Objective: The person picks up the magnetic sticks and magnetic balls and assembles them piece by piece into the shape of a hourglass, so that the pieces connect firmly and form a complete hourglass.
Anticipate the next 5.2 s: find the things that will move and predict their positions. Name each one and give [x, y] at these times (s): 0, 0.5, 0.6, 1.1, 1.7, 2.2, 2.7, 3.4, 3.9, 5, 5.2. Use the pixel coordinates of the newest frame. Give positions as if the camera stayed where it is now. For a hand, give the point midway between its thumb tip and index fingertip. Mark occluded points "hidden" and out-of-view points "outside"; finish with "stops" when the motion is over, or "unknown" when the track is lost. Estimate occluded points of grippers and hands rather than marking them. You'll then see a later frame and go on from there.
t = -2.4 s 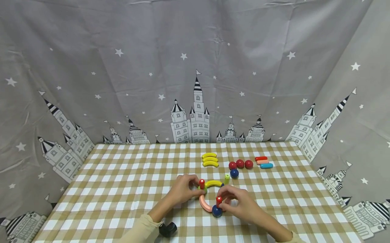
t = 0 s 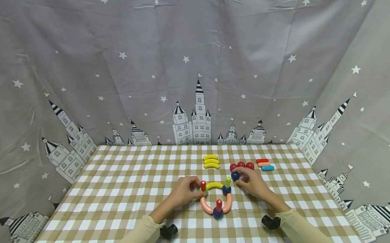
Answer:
dark blue magnetic ball: [235, 176] [235, 177] [235, 177] [236, 178] [239, 184] [240, 188] [228, 192] [220, 197] [220, 197] [217, 191] [217, 190]
right hand: [227, 176] [227, 177] [227, 176] [228, 178] [231, 184] [231, 188] [219, 192] [211, 197] [212, 202] [210, 199] [210, 198]

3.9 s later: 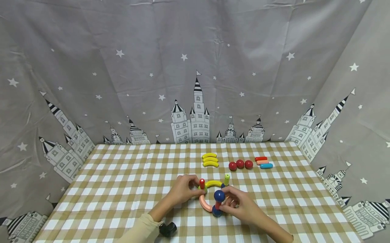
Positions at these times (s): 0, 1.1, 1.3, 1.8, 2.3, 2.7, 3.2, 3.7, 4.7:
dark blue magnetic ball: [219, 196] [216, 190] [216, 189] stops
left hand: [197, 189] [197, 189] [196, 189] [196, 185] [198, 183] [203, 184] [204, 186] stops
right hand: [211, 200] [209, 197] [209, 197] [209, 197] [209, 197] [208, 196] [208, 195] [210, 193] [220, 179]

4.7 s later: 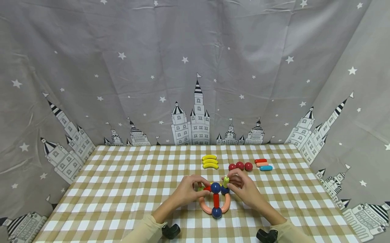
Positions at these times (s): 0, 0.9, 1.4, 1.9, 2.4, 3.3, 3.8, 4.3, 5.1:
red magnetic stick: [216, 200] [211, 197] [210, 199] [209, 197] [208, 196] [209, 196] stops
left hand: [204, 189] [204, 183] [208, 185] [208, 184] [207, 183] [208, 183] [212, 182] stops
right hand: [220, 180] [218, 183] [218, 183] [214, 185] [212, 187] [213, 188] [216, 188] [217, 187] [244, 170]

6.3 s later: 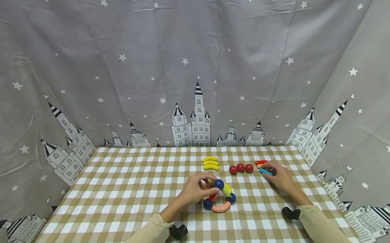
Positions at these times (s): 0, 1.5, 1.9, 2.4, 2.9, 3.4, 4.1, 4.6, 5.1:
light blue magnetic stick: [266, 172] [251, 171] [242, 171] [228, 172] [219, 174] [216, 175] stops
right hand: [254, 170] [242, 171] [232, 170] [220, 171] [211, 173] [207, 175] [213, 173] [237, 168] [249, 167]

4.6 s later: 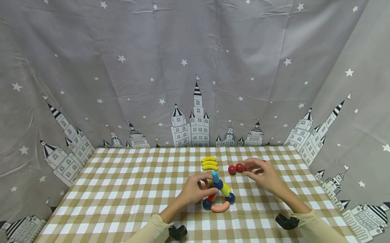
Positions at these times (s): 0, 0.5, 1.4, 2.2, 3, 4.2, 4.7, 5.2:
peach straight magnetic stick: [261, 166] [261, 166] [261, 167] [261, 169] [264, 171] [250, 172] [235, 173] [225, 176]
right hand: [236, 168] [247, 167] [252, 165] [250, 168] [252, 168] [242, 171] [228, 171] [219, 174]

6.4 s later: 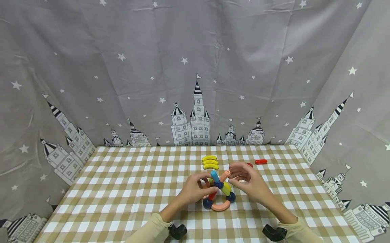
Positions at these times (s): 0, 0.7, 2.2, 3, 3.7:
right hand: [222, 173] [236, 170] [241, 167] [245, 169] [238, 168]

